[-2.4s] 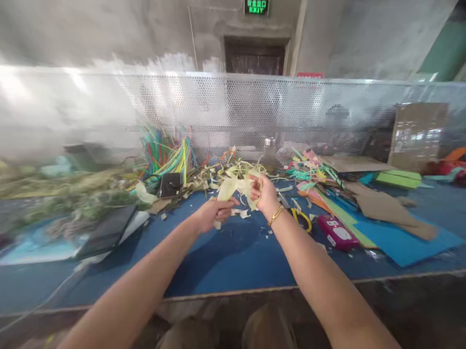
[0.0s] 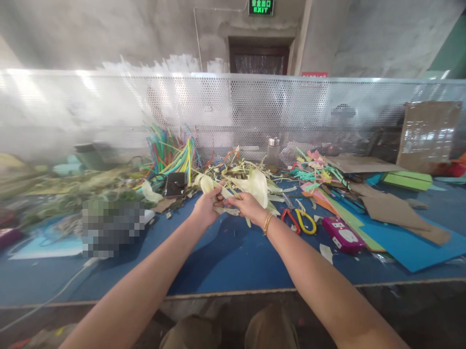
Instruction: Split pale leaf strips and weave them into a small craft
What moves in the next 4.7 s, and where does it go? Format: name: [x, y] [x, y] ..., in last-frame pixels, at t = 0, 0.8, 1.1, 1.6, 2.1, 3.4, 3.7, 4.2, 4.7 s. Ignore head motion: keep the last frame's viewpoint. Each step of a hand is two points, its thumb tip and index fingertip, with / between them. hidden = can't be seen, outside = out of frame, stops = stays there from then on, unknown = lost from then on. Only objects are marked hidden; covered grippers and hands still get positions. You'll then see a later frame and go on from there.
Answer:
bunch of pale leaf strips: [210, 188] [179, 188] [208, 185] [205, 188] [212, 189] [209, 190] [210, 197] hidden hidden
wide pale corn husk: [258, 186] [258, 186] [258, 186] [257, 189] [238, 179] [229, 194] [223, 190] [205, 183] [206, 184]
left hand: [223, 189]/[223, 186] [190, 175]/[192, 179] [219, 181]/[222, 185] [217, 186]/[219, 185] [228, 188]/[225, 193] [227, 188]/[222, 192] [235, 197]/[232, 201] [214, 181]/[213, 189] [215, 182]/[215, 185]
right hand: [226, 198]/[225, 204] [224, 205]/[228, 219] [226, 194]/[227, 210] [266, 184]/[277, 178] [249, 185]/[251, 189] [232, 199]/[233, 197] [232, 201]/[234, 200] [286, 203]/[292, 202] [291, 218]/[292, 210]

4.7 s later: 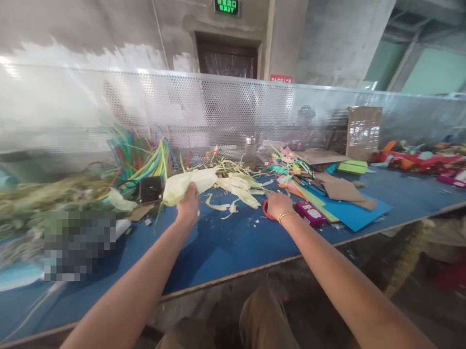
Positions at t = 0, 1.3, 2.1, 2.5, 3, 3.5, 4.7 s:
wide pale corn husk: [189, 184] [184, 183] [182, 181] [185, 180] [188, 180] [195, 180] [206, 183]
scissors with red and yellow handles: [269, 205] [216, 206] [222, 207] [223, 206] [227, 206] [228, 205] [233, 205]
left hand: [198, 182]/[198, 185] [188, 180]/[188, 177] [200, 178]/[199, 191] [204, 179]/[199, 193] [206, 181]/[200, 198] [212, 183]/[203, 200] [216, 188]/[203, 202]
right hand: [270, 207]/[271, 200] [208, 210]/[218, 199] [216, 213]/[223, 200] [219, 212]/[225, 200] [223, 215]/[231, 199] [226, 212]/[231, 200] [232, 211]/[238, 197]

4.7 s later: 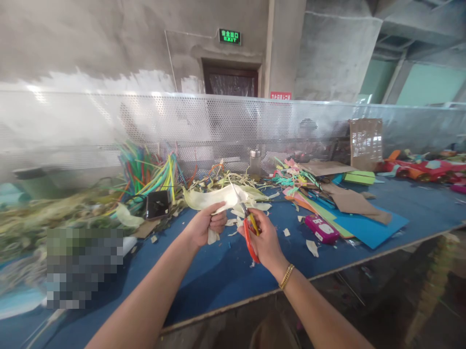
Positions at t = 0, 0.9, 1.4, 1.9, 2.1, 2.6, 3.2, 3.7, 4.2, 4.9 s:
bunch of pale leaf strips: hidden hidden hidden hidden hidden hidden [192, 199] [173, 202] [182, 198] [209, 200]
wide pale corn husk: [217, 199] [224, 206] [224, 207] [228, 213] [230, 216] [224, 208] [222, 209] [221, 224] [222, 218] [222, 242]
scissors with red and yellow handles: [248, 223] [261, 219] [275, 224] [281, 220] stops
left hand: [225, 203]/[213, 218] [232, 214]/[221, 224] [232, 216]/[221, 225] unknown
right hand: [242, 228]/[247, 212] [253, 218]/[256, 210] [274, 214]/[277, 218] [253, 199]/[256, 205] [298, 165]/[294, 166] [232, 199]/[236, 197] [226, 204]/[227, 205] [223, 224]/[227, 221] [223, 219]/[224, 217] [223, 201]/[225, 203]

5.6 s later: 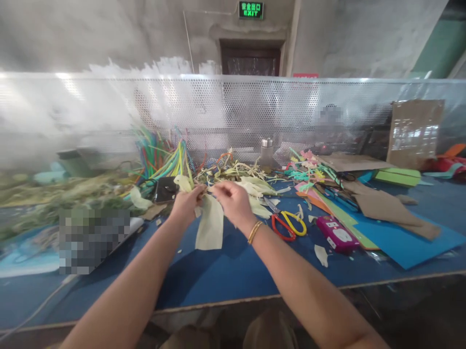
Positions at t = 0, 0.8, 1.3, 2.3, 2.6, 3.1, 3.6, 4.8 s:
bunch of pale leaf strips: [186, 187] [205, 192] [203, 194] [206, 200] [204, 199] [204, 199] [204, 198] [205, 195]
wide pale corn husk: [210, 222] [229, 203] [225, 202] [238, 190] [226, 198] [224, 202] [227, 194] [222, 196]
left hand: [206, 186]/[201, 189] [223, 199]/[218, 201] [223, 200]/[215, 202] [218, 191]/[216, 195] [223, 197]/[218, 200] [223, 198]/[215, 204] [216, 200]/[210, 202] [223, 196]/[215, 202]
right hand: [214, 191]/[215, 191] [231, 196]/[230, 197] [221, 198]/[222, 194] [233, 191]/[234, 187] [222, 200]/[223, 196] [220, 200]/[221, 196] unknown

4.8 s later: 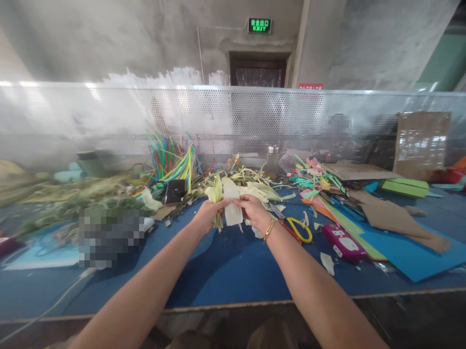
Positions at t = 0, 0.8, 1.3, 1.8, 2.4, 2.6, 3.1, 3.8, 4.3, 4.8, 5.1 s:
bunch of pale leaf strips: [216, 199] [185, 186] [198, 194] [198, 195] [210, 198] [206, 193] [231, 197] [245, 202] [241, 199] [237, 202] [236, 201]
wide pale corn husk: [232, 201] [195, 192] hidden hidden hidden hidden hidden hidden hidden hidden hidden
left hand: [233, 200]/[225, 206] [192, 179]/[189, 178] [204, 187]/[204, 185] [203, 188]/[203, 186] [216, 192]/[216, 190] [218, 191]/[218, 190] [243, 213]/[247, 208] [250, 218]/[247, 223] [243, 214]/[241, 221] [242, 211]/[243, 213] [240, 209]/[243, 210]
right hand: [232, 200]/[238, 202] [281, 181]/[281, 186] [229, 220]/[231, 200] [244, 208]/[237, 201] [231, 197]/[228, 196] [226, 201]/[224, 196] [222, 209]/[223, 202] [246, 186]/[248, 194] [297, 181]/[295, 186] [237, 199]/[238, 205] [239, 198]/[240, 205]

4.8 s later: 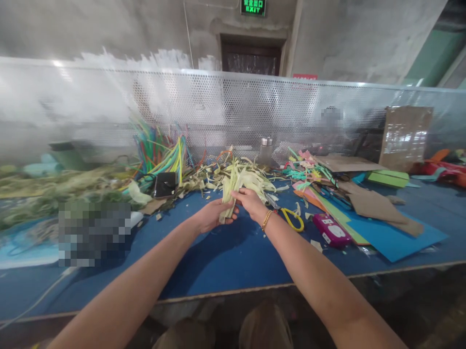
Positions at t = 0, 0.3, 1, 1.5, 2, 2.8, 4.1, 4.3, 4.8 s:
bunch of pale leaf strips: [230, 194] [229, 193] [227, 190] [226, 188] [226, 188] [224, 188] [224, 192] [227, 188] [221, 187]
right hand: [230, 191]/[232, 197] [232, 190]/[233, 197] [233, 190]/[234, 195] [235, 190]/[239, 191] [237, 185]/[239, 192] [245, 179]/[244, 187] [237, 186]/[242, 189] [237, 186]/[242, 188] [242, 180]/[244, 186]

